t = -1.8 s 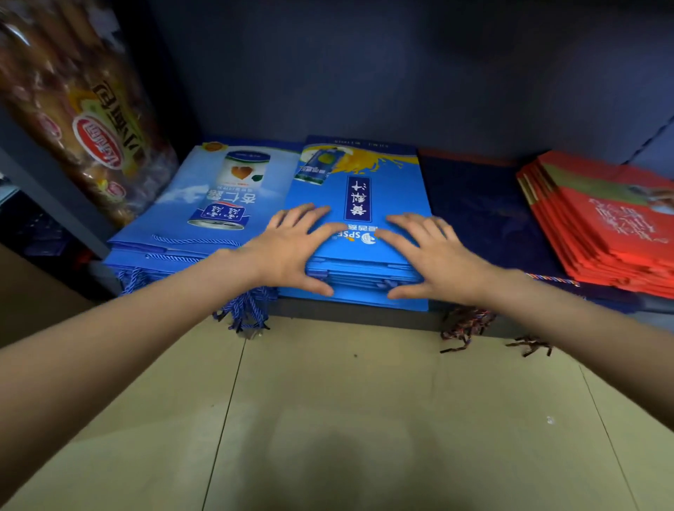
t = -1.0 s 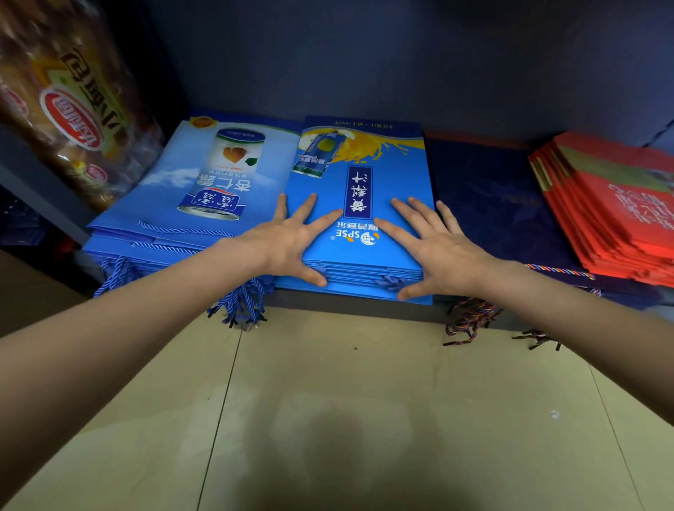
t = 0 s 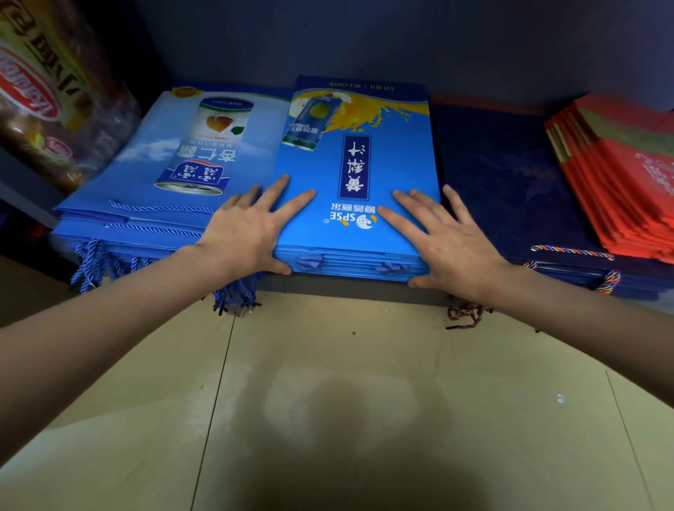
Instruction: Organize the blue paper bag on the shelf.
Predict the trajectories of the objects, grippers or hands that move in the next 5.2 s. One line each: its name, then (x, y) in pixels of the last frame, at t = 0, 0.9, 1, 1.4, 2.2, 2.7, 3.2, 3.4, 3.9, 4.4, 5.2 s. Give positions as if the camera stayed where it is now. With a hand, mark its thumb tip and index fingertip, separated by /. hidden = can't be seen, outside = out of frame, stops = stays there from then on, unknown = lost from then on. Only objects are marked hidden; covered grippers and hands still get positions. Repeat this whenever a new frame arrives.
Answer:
left hand: (294, 269)/(314, 184) (303, 275)/(335, 187) (282, 270)/(307, 178) (276, 262)/(306, 182) (303, 265)/(334, 190) (288, 267)/(329, 191) (303, 249)/(313, 181) (296, 227)/(298, 183) (312, 218)/(304, 202) (297, 260)/(323, 182) (299, 202)/(312, 174)
right hand: (412, 287)/(384, 204) (441, 280)/(411, 186) (448, 271)/(416, 179) (454, 291)/(417, 204) (408, 282)/(391, 192) (409, 284)/(383, 196) (397, 246)/(391, 195) (388, 259)/(378, 197) (393, 199)/(386, 196) (392, 198)/(388, 185) (327, 234)/(320, 195)

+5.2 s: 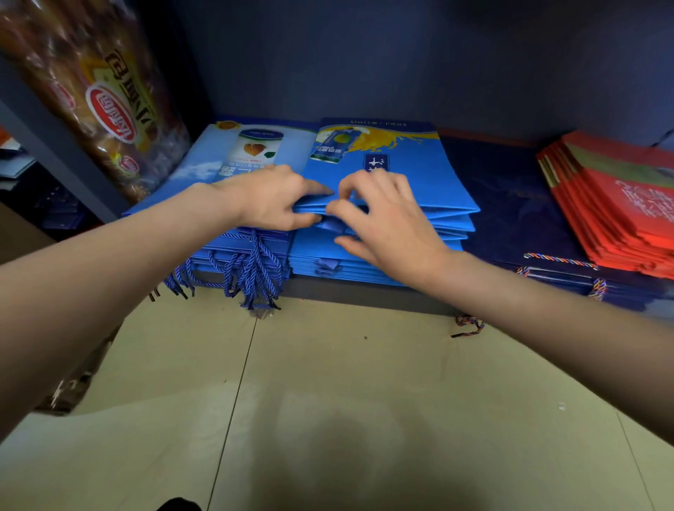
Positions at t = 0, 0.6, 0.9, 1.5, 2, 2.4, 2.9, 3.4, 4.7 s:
stack of blue pear-juice paper bags: (377, 184) (370, 168) (369, 169) (375, 174) (373, 182) (373, 190) (374, 191) (376, 184) (377, 176)
left hand: (325, 211)/(336, 190) (319, 166)/(332, 153) (318, 171)/(332, 150) (337, 212)/(324, 163) (320, 223)/(324, 174) (326, 248)/(336, 196) (328, 247)/(344, 193) (326, 213)/(336, 175) (314, 195)/(341, 160)
right hand: (348, 239)/(344, 206) (356, 171)/(368, 177) (361, 179)/(353, 183) (352, 208)/(360, 213) (430, 240)/(421, 225) (429, 250)/(401, 237) (427, 256)/(408, 228) (383, 285)/(349, 241) (370, 270)/(347, 218)

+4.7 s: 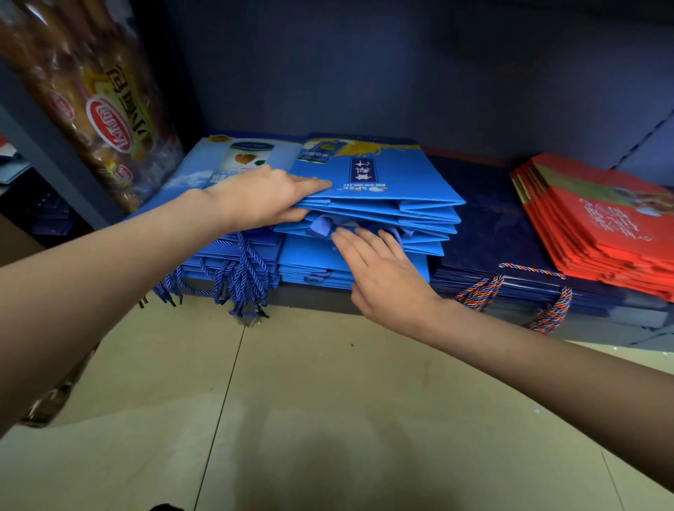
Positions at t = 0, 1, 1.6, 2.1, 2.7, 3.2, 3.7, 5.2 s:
stack of blue pear-juice paper bags: (364, 190) (363, 182) (363, 183) (357, 207) (361, 203) (361, 200) (361, 192) (362, 198)
left hand: (305, 206)/(330, 174) (305, 188)/(331, 155) (307, 190)/(334, 156) (309, 250)/(331, 218) (358, 259)/(376, 216) (364, 239)/(384, 201) (363, 224)/(385, 188) (344, 240)/(360, 204)
right hand: (357, 278)/(336, 228) (367, 276)/(334, 239) (348, 278)/(316, 243) (364, 323)/(338, 296) (428, 335)/(395, 300) (392, 313)/(379, 272) (392, 296)/(381, 251) (420, 339)/(403, 295)

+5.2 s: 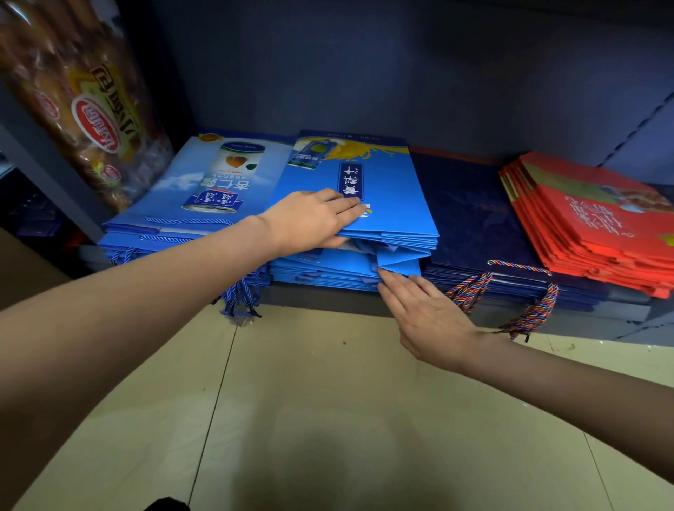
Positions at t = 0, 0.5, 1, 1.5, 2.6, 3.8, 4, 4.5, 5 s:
left hand: (335, 239)/(350, 203) (354, 241)/(375, 203) (350, 249)/(366, 210) (332, 262)/(346, 224) (346, 256)/(348, 229) (334, 259)/(358, 213) (336, 243)/(355, 199) (335, 221)/(353, 189) (336, 220)/(355, 187)
right hand: (410, 336)/(393, 293) (418, 310)/(399, 280) (398, 278)/(403, 269) (371, 269)/(382, 230) (379, 281)/(384, 238) (389, 263)/(393, 235) (389, 254)/(395, 215) (381, 306)/(375, 267) (333, 303)/(337, 238)

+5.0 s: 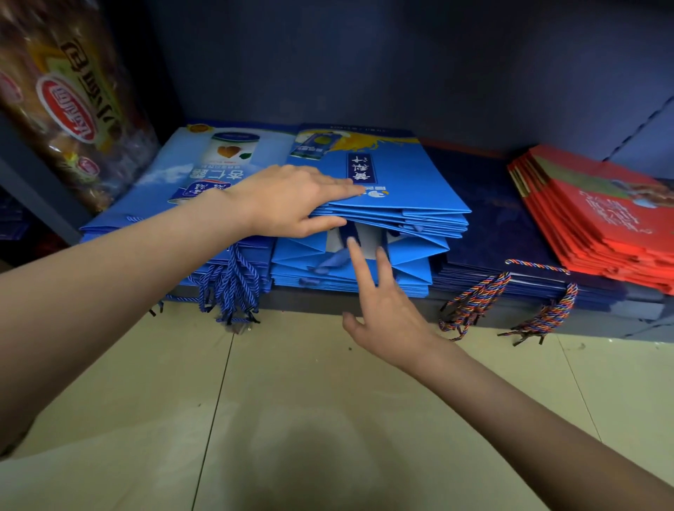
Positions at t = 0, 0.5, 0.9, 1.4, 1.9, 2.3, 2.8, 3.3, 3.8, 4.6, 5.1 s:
stack of blue pear-juice paper bags: (362, 186) (362, 183) (363, 182) (360, 187) (359, 197) (356, 203) (354, 205) (356, 204) (356, 204) (357, 203) (354, 208)
left hand: (347, 218)/(366, 182) (346, 216)/(369, 178) (347, 213)/(369, 174) (346, 221)/(371, 179) (338, 253)/(342, 224) (331, 276)/(349, 228) (334, 273)/(351, 224) (330, 278)/(353, 222) (333, 268)/(352, 223) (333, 253)/(349, 214) (329, 269)/(348, 227)
right hand: (343, 309)/(347, 238) (314, 302)/(330, 234) (332, 294)/(346, 235) (332, 306)/(322, 251) (346, 323)/(338, 271) (385, 289)/(397, 238) (392, 282)/(397, 237) (403, 280)/(403, 245) (412, 277)/(409, 239) (405, 259)/(409, 229) (397, 282)/(403, 242)

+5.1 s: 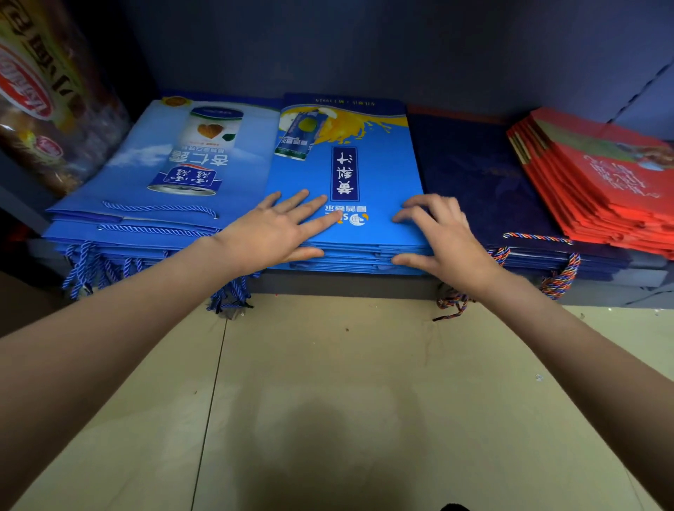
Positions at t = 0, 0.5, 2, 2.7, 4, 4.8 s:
stack of blue pear-juice paper bags: (344, 182) (347, 179) (353, 167) (351, 165) (349, 174) (348, 171)
left hand: (320, 249)/(339, 204) (352, 259)/(359, 196) (358, 211)/(368, 155) (362, 215)/(376, 157) (272, 263)/(284, 191) (284, 248)/(303, 189)
right hand: (392, 260)/(398, 218) (393, 263)/(407, 215) (358, 324)/(361, 283) (331, 272)/(353, 221) (356, 304)/(336, 271) (324, 299)/(325, 251)

